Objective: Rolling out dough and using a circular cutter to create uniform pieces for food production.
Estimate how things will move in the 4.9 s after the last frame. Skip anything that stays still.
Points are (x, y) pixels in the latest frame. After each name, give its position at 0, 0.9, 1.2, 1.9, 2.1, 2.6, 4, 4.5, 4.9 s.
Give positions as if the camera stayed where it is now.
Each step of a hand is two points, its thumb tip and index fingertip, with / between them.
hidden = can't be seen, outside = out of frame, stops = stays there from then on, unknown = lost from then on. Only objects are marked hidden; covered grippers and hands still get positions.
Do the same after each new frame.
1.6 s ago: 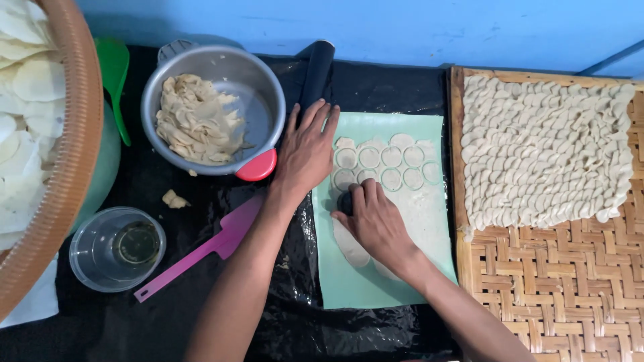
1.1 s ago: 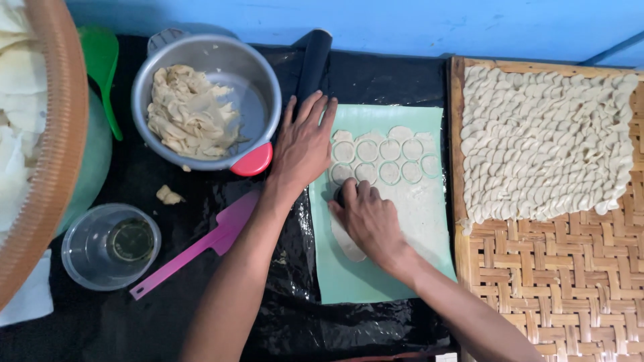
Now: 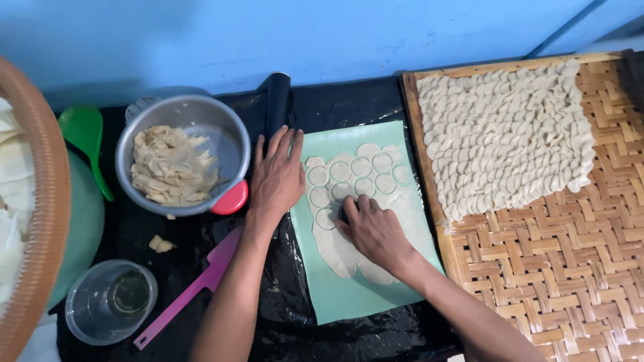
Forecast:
small black circular cutter: (345, 213) (380, 211) (374, 210) (369, 206) (385, 203) (397, 202) (417, 197) (412, 195) (415, 201)
right hand: (337, 223)/(352, 207) (371, 220)/(389, 203) (366, 221)/(383, 200) (359, 210)/(379, 201) (374, 211)/(392, 202) (387, 209)/(405, 193) (404, 202)/(429, 196) (401, 198)/(429, 191) (404, 204)/(427, 202)

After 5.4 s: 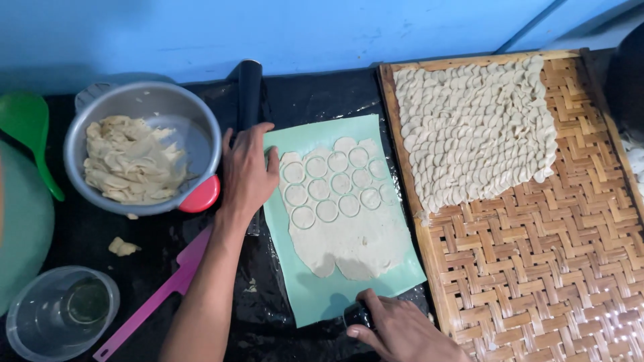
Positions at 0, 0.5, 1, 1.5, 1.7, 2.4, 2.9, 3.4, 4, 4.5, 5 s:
small black circular cutter: (357, 316) (345, 254) (307, 202) (304, 200) (305, 201) (322, 220) (317, 221) (337, 196) (328, 197) (335, 189) (350, 194)
green mat with rolled dough sheet: (339, 216) (341, 180) stops
left hand: (273, 149)/(269, 126) (276, 145)/(271, 138) (279, 147)/(271, 142) stops
right hand: (351, 327)/(366, 301) (337, 263)/(350, 247) (301, 215)/(314, 192) (293, 209)/(310, 194) (294, 210)/(311, 195) (316, 235)/(328, 208) (308, 234)/(320, 209) (329, 207)/(346, 186) (319, 210)/(332, 191) (326, 200)/(342, 190) (338, 203)/(357, 191)

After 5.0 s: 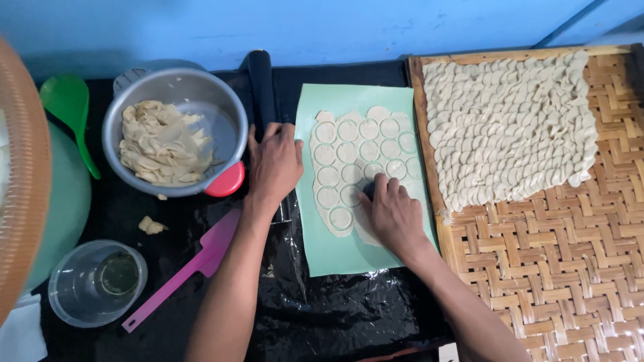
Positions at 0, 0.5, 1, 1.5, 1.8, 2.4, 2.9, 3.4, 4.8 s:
small black circular cutter: (370, 190) (369, 193) (408, 195) (384, 188) (384, 188) (419, 194) (405, 186) (403, 186) (365, 206)
left hand: (301, 143)/(294, 138) (301, 143)/(293, 137) (297, 138)/(296, 126) (296, 142)/(293, 132) (297, 142)/(296, 129) (293, 144)/(291, 123) (293, 145)/(291, 128) (293, 144)/(292, 128) (290, 148)/(290, 137)
right hand: (357, 199)/(377, 187) (360, 197)/(379, 186) (398, 198)/(418, 184) (375, 194)/(397, 186) (377, 195)/(397, 179) (412, 205)/(429, 185) (397, 189)/(419, 188) (397, 190)/(417, 188) (356, 216)/(370, 206)

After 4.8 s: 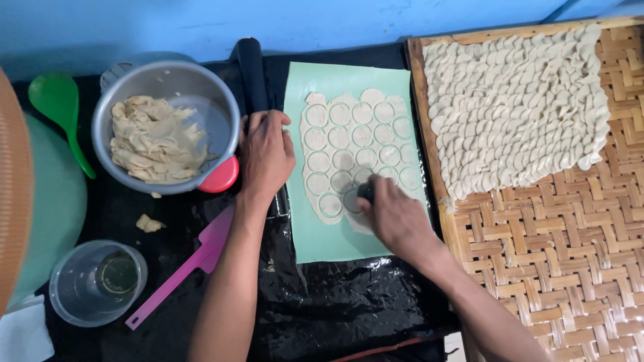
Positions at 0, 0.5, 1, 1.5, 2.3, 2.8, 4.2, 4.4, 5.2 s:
small black circular cutter: (366, 191) (368, 216) (370, 217) (383, 196) (423, 190) (406, 195) (391, 214) (399, 208) (378, 190)
green mat with rolled dough sheet: (355, 162) (356, 159) (357, 162) (357, 162) (357, 163) (356, 161) (355, 162) (356, 162) (359, 202)
left hand: (287, 134)/(287, 123) (287, 134)/(287, 125) (287, 134)/(288, 126) (287, 134)/(289, 128) (289, 135)/(290, 128) (288, 136)/(290, 128) (288, 133)/(290, 126) (288, 132)/(290, 125) (314, 212)/(279, 177)
right hand: (358, 202)/(372, 191) (358, 227)/(377, 205) (367, 221)/(386, 201) (375, 205)/(393, 186) (415, 194)/(435, 179) (395, 202)/(415, 184) (389, 221)/(409, 202) (395, 219)/(411, 208) (373, 203)/(391, 181)

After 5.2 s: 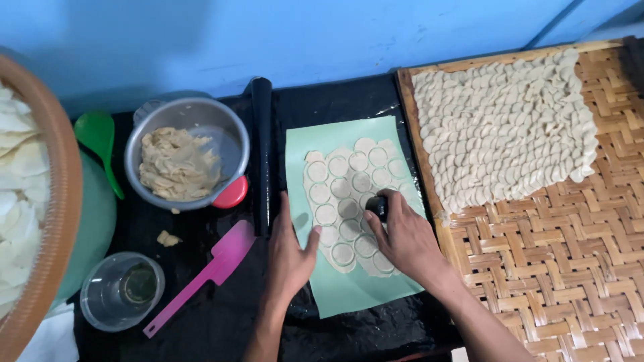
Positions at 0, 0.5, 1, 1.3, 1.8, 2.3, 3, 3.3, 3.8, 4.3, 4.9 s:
small black circular cutter: (376, 207) (329, 172) (323, 170) (322, 171) (344, 108) (346, 99) (346, 99) hidden hidden hidden hidden
green mat with rolled dough sheet: (354, 213) (353, 211) (355, 210) (355, 210) (355, 210) (353, 199) (367, 203) (363, 203) (386, 172) (387, 188) (391, 189)
pink spatula: (209, 270) (209, 270) (209, 270) (209, 270) (209, 270) (209, 270) (239, 295) (445, 220) (470, 214) (455, 194) (421, 183)
left hand: (314, 226)/(281, 194) (314, 237)/(283, 207) (307, 235)/(284, 205) (306, 236)/(283, 204) (309, 237)/(284, 208) (302, 235)/(282, 215) (301, 221)/(304, 220) (297, 200)/(306, 192) (311, 154)/(324, 146) (307, 150)/(331, 149) (317, 155)/(339, 148)
right hand: (367, 214)/(384, 194) (319, 188)/(333, 166) (312, 183)/(324, 162) (309, 177)/(327, 166) (321, 117)/(344, 107) (230, 256)/(221, 243) (257, 298)/(245, 281) (466, 236)/(447, 220) (498, 264)/(476, 244) (460, 231)/(458, 215) (429, 200)/(428, 189)

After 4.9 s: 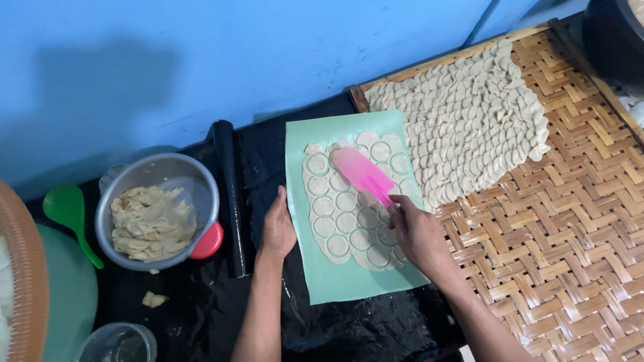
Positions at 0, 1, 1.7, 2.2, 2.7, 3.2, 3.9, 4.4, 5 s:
green mat with rolled dough sheet: (356, 206) (356, 206) (344, 201) (346, 200) (341, 201) (338, 205) (368, 213) (369, 215) (373, 217)
pink spatula: (381, 195) (364, 196) (509, 143) (545, 91) (549, 82) (552, 93) (428, 194) (408, 198) (402, 198)
round cut piece of dough: (317, 164) (318, 165) (515, 96) (542, 51) (540, 41) (533, 46) (522, 54) stops
left hand: (278, 189)/(300, 177) (282, 190)/(303, 179) (266, 186)/(284, 176) (266, 188)/(286, 174) (261, 190)/(279, 179) (264, 189)/(280, 182) (296, 184)/(313, 177) (300, 178)/(317, 169) (304, 179)/(319, 165)
right hand: (392, 210)/(391, 198) (374, 206)/(371, 197) (514, 157)/(510, 155) (549, 102)/(547, 103) (558, 87)/(551, 93) (556, 105)/(562, 99) (436, 207)/(440, 191) (413, 214)/(417, 201) (411, 209)/(413, 197)

